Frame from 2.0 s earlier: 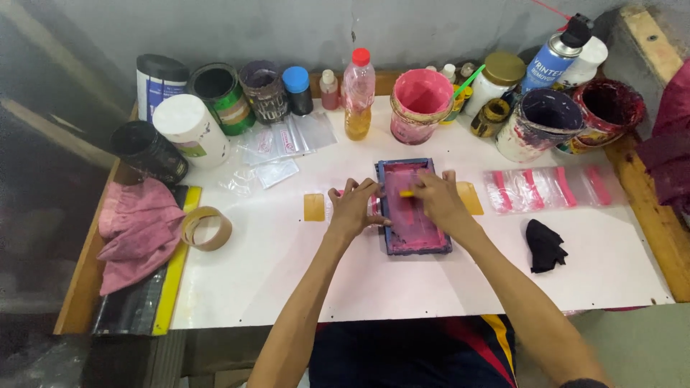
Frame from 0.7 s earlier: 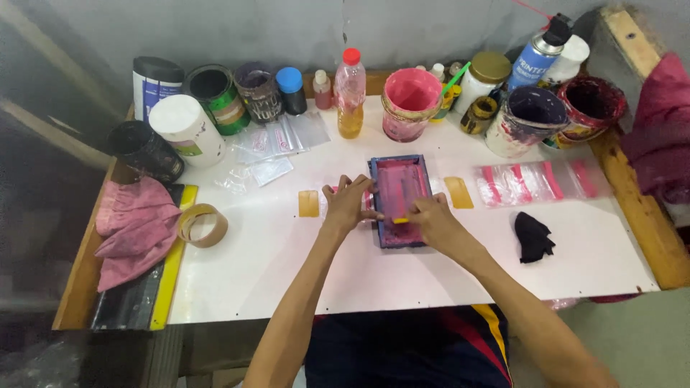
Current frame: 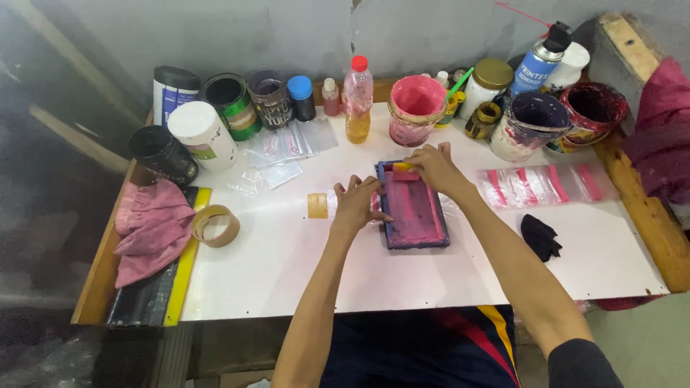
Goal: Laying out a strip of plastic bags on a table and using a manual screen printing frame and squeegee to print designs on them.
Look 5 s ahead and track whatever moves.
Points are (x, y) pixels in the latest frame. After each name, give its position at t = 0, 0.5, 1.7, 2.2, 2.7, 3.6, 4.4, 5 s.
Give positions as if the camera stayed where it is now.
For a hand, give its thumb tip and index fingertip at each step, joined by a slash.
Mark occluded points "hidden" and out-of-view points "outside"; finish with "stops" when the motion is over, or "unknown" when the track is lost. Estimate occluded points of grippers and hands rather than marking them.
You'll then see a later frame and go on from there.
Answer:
blue screen printing frame with pink mesh: (412, 205) (412, 203) (421, 193) (472, 190) (448, 199) stops
small yellow squeegee with pink ink: (405, 170) (445, 144) stops
left hand: (388, 223)/(381, 199) (366, 196)/(369, 186) (324, 218)/(330, 197) (324, 217)/(330, 197) (388, 224)/(393, 213) (426, 238)/(422, 222) (425, 238)/(423, 223) (423, 235)/(415, 220)
right hand: (409, 171)/(405, 167) (440, 174)/(430, 159) (444, 205)/(450, 200) (501, 205)/(504, 199) (473, 208)/(479, 203) stops

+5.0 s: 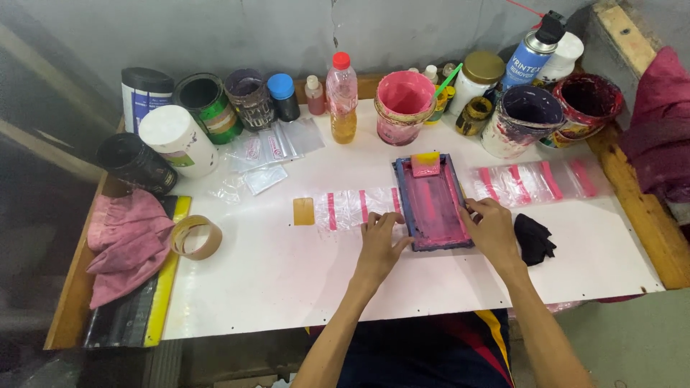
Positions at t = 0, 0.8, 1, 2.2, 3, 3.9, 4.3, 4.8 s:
small yellow squeegee with pink ink: (425, 164) (425, 164) (425, 164) (413, 168) (416, 168) (429, 193) (406, 171) (426, 231)
left hand: (413, 240)/(404, 224) (410, 231)/(407, 212) (415, 230)/(409, 199) (417, 234)/(406, 204) (417, 233)/(406, 201) (412, 231)/(404, 202) (396, 210)/(403, 205) (392, 215)/(404, 205)
right hand: (462, 211)/(464, 202) (465, 196)/(466, 186) (446, 173)/(439, 159) (431, 171)/(427, 173) (432, 169)/(426, 172) (440, 195)/(435, 194) (423, 167)/(421, 172) (446, 233)/(440, 236)

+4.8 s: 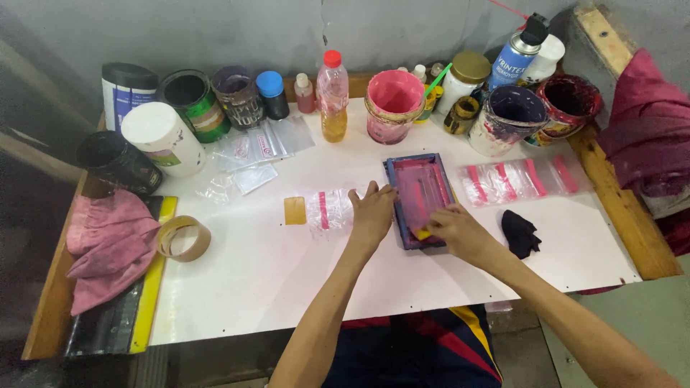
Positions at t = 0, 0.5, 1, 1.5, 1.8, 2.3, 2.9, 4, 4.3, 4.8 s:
small yellow squeegee with pink ink: (426, 232) (425, 166) (427, 193) (438, 224) (421, 176) (421, 203) (424, 180) (425, 179) (412, 167) (414, 164)
left hand: (384, 216)/(396, 205) (403, 223)/(399, 202) (410, 234)/(398, 202) (411, 231)/(398, 198) (409, 234)/(398, 202) (411, 233)/(397, 200) (410, 232)/(398, 200) (412, 233)/(398, 196) (412, 233)/(399, 196) (407, 223)/(398, 201)
right hand: (437, 232)/(431, 234) (427, 165)/(425, 163) (436, 190)/(429, 192) (450, 229)/(442, 229) (426, 176)/(421, 175) (430, 200)/(424, 204) (431, 181)/(425, 180) (431, 182)/(426, 180) (415, 168)/(413, 166) (435, 156)/(427, 147)

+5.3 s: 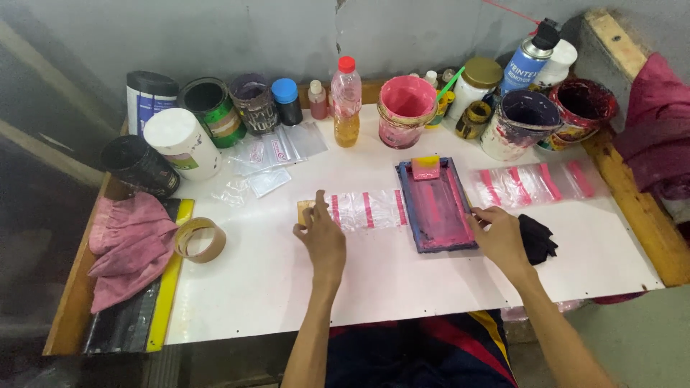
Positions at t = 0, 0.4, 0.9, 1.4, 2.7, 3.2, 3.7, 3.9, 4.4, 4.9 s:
blue screen printing frame with pink mesh: (438, 205) (438, 204) (437, 204) (466, 184) (251, 242) stops
left hand: (325, 232)/(322, 194) (318, 234)/(318, 198) (320, 231)/(320, 200) (321, 233)/(319, 200) (216, 270)/(218, 255) (254, 241)/(252, 221) (314, 218)/(323, 190) (314, 215)/(322, 189) (324, 200)/(324, 192) (307, 214)/(328, 184)
right hand: (468, 219)/(470, 210) (466, 216)/(470, 208) (463, 214)/(468, 207) (498, 198)/(499, 191) (281, 249)/(283, 245) (310, 232)/(311, 225) (440, 190)/(435, 180) (440, 192)/(434, 179) (438, 195)/(436, 188) (446, 189)/(451, 175)

